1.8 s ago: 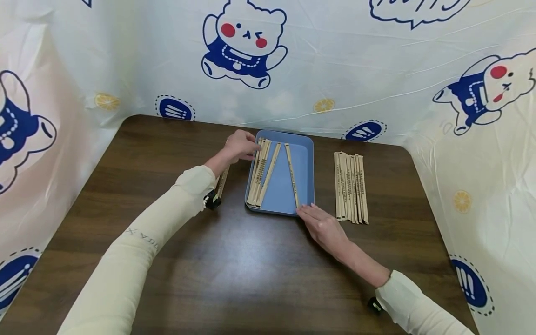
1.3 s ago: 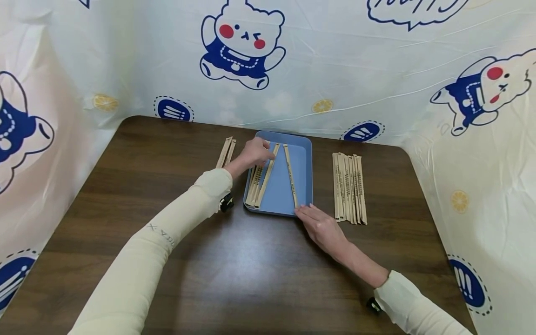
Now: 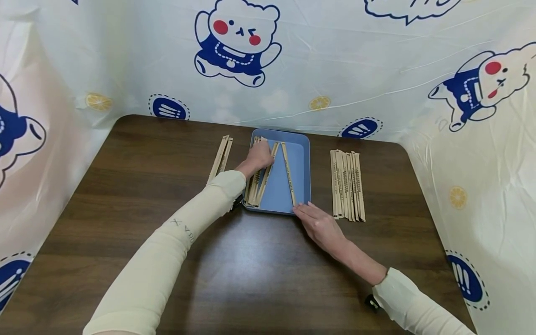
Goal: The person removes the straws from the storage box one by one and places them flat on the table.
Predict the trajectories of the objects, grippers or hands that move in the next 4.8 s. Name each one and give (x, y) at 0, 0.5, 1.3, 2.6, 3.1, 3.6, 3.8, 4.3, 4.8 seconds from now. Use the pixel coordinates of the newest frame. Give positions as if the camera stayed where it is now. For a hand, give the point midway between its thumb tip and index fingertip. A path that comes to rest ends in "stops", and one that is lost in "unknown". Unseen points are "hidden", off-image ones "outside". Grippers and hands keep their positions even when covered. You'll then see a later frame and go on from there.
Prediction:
paper-wrapped straw: (266, 174) (267, 174) (265, 168) (236, 163) (216, 168) (213, 170) (212, 171) (212, 171) hidden
left hand: (260, 159) (261, 160) (263, 155) (231, 143) (211, 151) (209, 155) (209, 155) (219, 147) (251, 144)

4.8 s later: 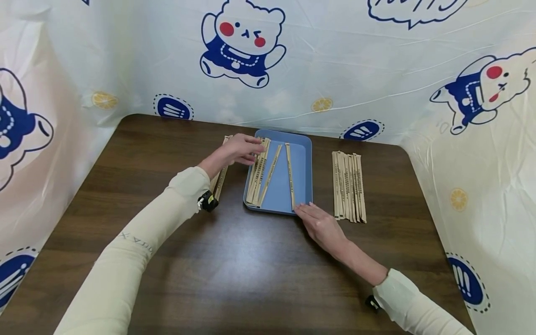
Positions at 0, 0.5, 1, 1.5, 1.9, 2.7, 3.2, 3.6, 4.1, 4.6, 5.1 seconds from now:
paper-wrapped straw: (271, 176) (271, 176) (271, 176) (271, 176) (271, 176) (271, 173) (267, 168) (252, 166) (233, 166) (222, 168) (220, 170)
left hand: (254, 144) (265, 154) (269, 160) (266, 165) (265, 163) (266, 162) (265, 152) (249, 147) (228, 151) (219, 154) (216, 154)

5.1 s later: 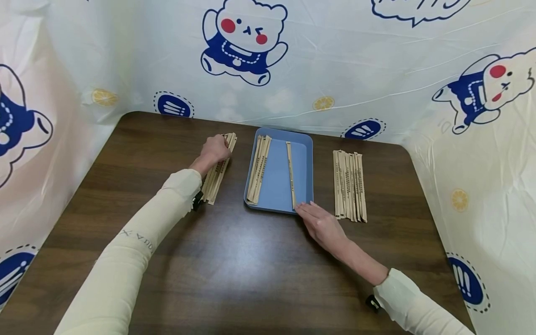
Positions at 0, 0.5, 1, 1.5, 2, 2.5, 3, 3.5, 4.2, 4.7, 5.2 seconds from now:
paper-wrapped straw: (291, 175) (291, 175) (291, 175) (291, 175) (291, 175) (291, 175) (292, 175) (289, 176) (288, 175) (285, 168) (273, 160)
left hand: (216, 153) (231, 147) (258, 145) (272, 155) (280, 161) (281, 162) (282, 169) (281, 167) (280, 166) (281, 157) (269, 147)

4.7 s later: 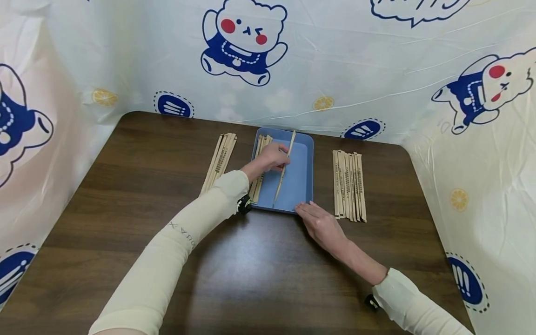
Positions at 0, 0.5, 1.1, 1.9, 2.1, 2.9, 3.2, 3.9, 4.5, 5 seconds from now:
paper-wrapped straw: (285, 167) (273, 160) (239, 160) (221, 163) (219, 165) (216, 170) hidden hidden hidden hidden
left hand: (281, 157) (269, 147) (235, 146) (212, 154) (211, 156) (232, 146) (249, 145) (260, 152) (258, 158) (259, 158)

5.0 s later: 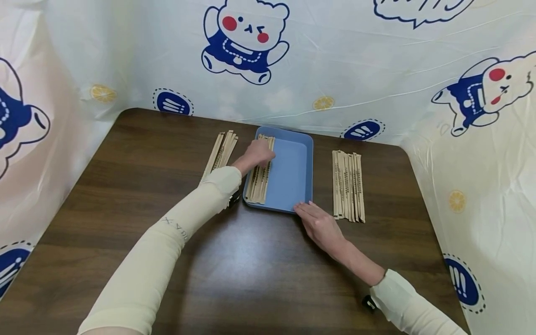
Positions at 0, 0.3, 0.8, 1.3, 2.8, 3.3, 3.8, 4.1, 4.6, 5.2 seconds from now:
paper-wrapped straw: (264, 170) (264, 170) (266, 171) (266, 170) (244, 157) (219, 159) (211, 164) stops
left hand: (259, 157) (260, 157) (263, 158) (263, 158) (242, 141) (218, 144) (212, 151) (209, 150) (229, 142) (262, 145)

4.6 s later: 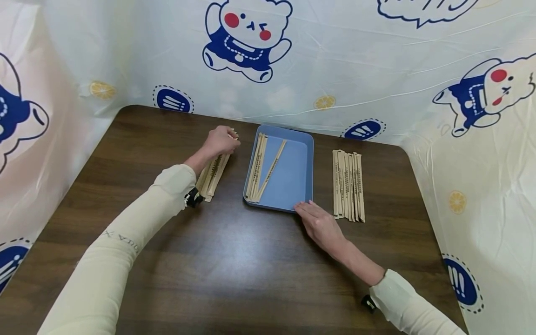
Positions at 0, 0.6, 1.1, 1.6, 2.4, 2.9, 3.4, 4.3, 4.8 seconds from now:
paper-wrapped straw: (258, 167) (258, 167) (258, 167) (258, 168) (264, 170) (264, 170) (264, 170) (260, 163) (240, 159)
left hand: (230, 140) (263, 143) (267, 144) (266, 142) (261, 149) (262, 155) (264, 155) (254, 146) (237, 145)

